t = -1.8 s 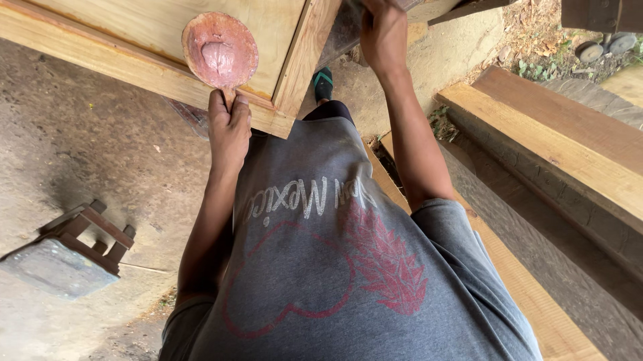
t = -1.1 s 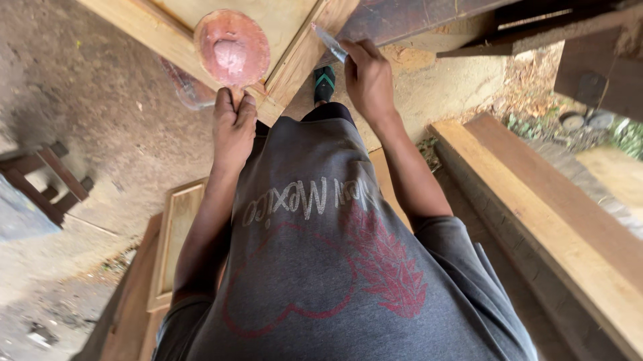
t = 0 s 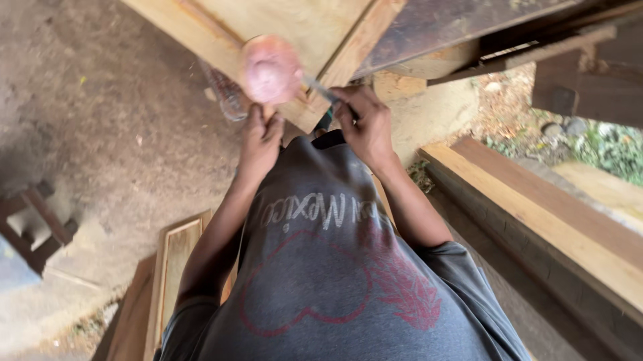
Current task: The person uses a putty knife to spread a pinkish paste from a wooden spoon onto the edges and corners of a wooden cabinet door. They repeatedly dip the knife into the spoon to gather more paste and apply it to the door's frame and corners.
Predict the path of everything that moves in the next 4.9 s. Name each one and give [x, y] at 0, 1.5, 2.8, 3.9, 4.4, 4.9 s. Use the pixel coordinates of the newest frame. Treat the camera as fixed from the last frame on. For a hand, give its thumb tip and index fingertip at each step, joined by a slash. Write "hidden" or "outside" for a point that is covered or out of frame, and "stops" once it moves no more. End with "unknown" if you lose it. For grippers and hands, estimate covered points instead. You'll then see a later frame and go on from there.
round wooden spoon with pink paste: [270, 76] [249, 70] [270, 70] [230, 54] [240, 56] [247, 56]
narrow metal putty knife: [328, 94] [350, 71] [389, 46] [357, 58] stops
left hand: [279, 112]/[272, 113] [257, 107]/[254, 106] [268, 105]/[262, 108] [243, 92]/[240, 93] [251, 94]/[249, 94] [258, 94]/[255, 92]
right hand: [349, 108]/[339, 92] [358, 94]/[350, 80] [396, 47]/[394, 31] [363, 67]/[361, 51] [383, 47]/[379, 50] [363, 82]/[356, 65]

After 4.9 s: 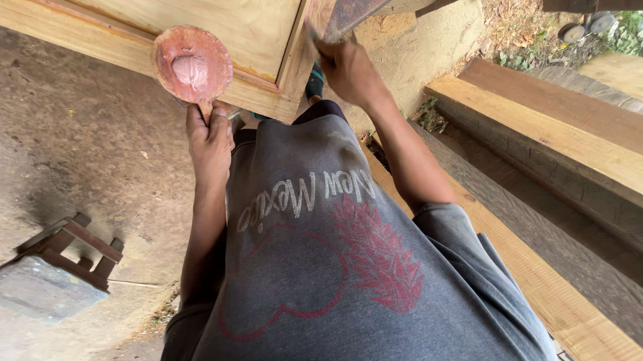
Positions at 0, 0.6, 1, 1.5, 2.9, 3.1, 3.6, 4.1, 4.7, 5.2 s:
round wooden spoon with pink paste: [195, 72] [206, 70] [208, 68] [209, 74] [222, 88] [230, 83] [211, 95] [185, 96] [174, 92] [177, 89]
narrow metal putty knife: [314, 37] [349, 11] outside outside [243, 120] [251, 108] [342, 55] [323, 53] [313, 68] [303, 80]
left hand: [221, 108]/[216, 106] [234, 107]/[228, 107] [237, 106]/[232, 106] [236, 111]/[230, 113] [239, 125]/[230, 127] [246, 121]/[238, 122] [234, 131]/[230, 133] [207, 133]/[205, 130] [196, 129]/[194, 128] [198, 127]/[196, 126]
right hand: [330, 57]/[317, 40] [367, 1]/[358, 3] [374, 1]/outside outside [271, 136]/[251, 120] [280, 129]/[260, 111] [347, 64]/[346, 48] [335, 66]/[328, 50] [323, 83]/[316, 71] [311, 97]/[301, 87]

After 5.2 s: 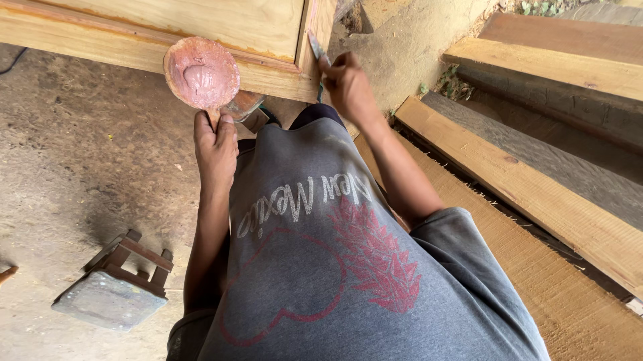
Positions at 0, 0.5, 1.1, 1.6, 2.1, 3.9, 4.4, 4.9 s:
round wooden spoon with pink paste: [203, 80] [203, 82] [203, 84] [192, 91] [189, 96] [197, 97] [205, 99] [203, 94]
narrow metal putty knife: [320, 54] [330, 12] [325, 59] [329, 36] hidden outside [357, 19] [344, 45]
left hand: [227, 116]/[225, 115] [226, 117]/[224, 116] [224, 119]/[222, 118] [216, 125]/[214, 125] [216, 129]/[213, 128] [227, 126]/[223, 126] stops
right hand: [331, 70]/[320, 62] [340, 23]/[334, 9] [335, 77]/[327, 63] [339, 55]/[331, 40] unknown

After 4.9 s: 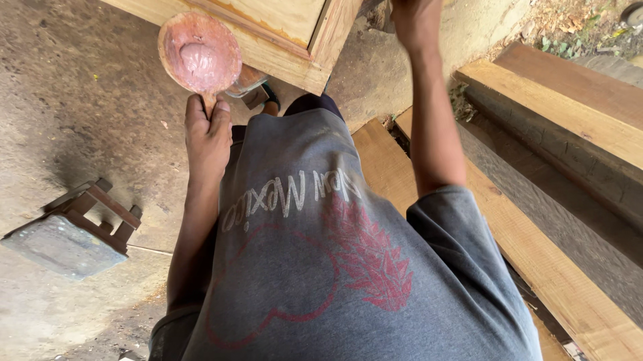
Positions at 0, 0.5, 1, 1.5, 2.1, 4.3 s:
round wooden spoon with pink paste: [201, 60] [209, 48] [207, 48] [201, 52] [197, 51] hidden
narrow metal putty knife: [361, 41] [342, 66] [346, 65] [320, 82] [347, 54] hidden
left hand: [224, 104]/[221, 101] [225, 92]/[221, 93] [220, 93]/[216, 93] [214, 95]/[211, 95] [214, 96]/[212, 95] [241, 91]/[226, 75]
right hand: outside [353, 80]/[349, 64] [354, 80]/[348, 67] [306, 104]/[321, 88] [365, 65]/[354, 57] unknown

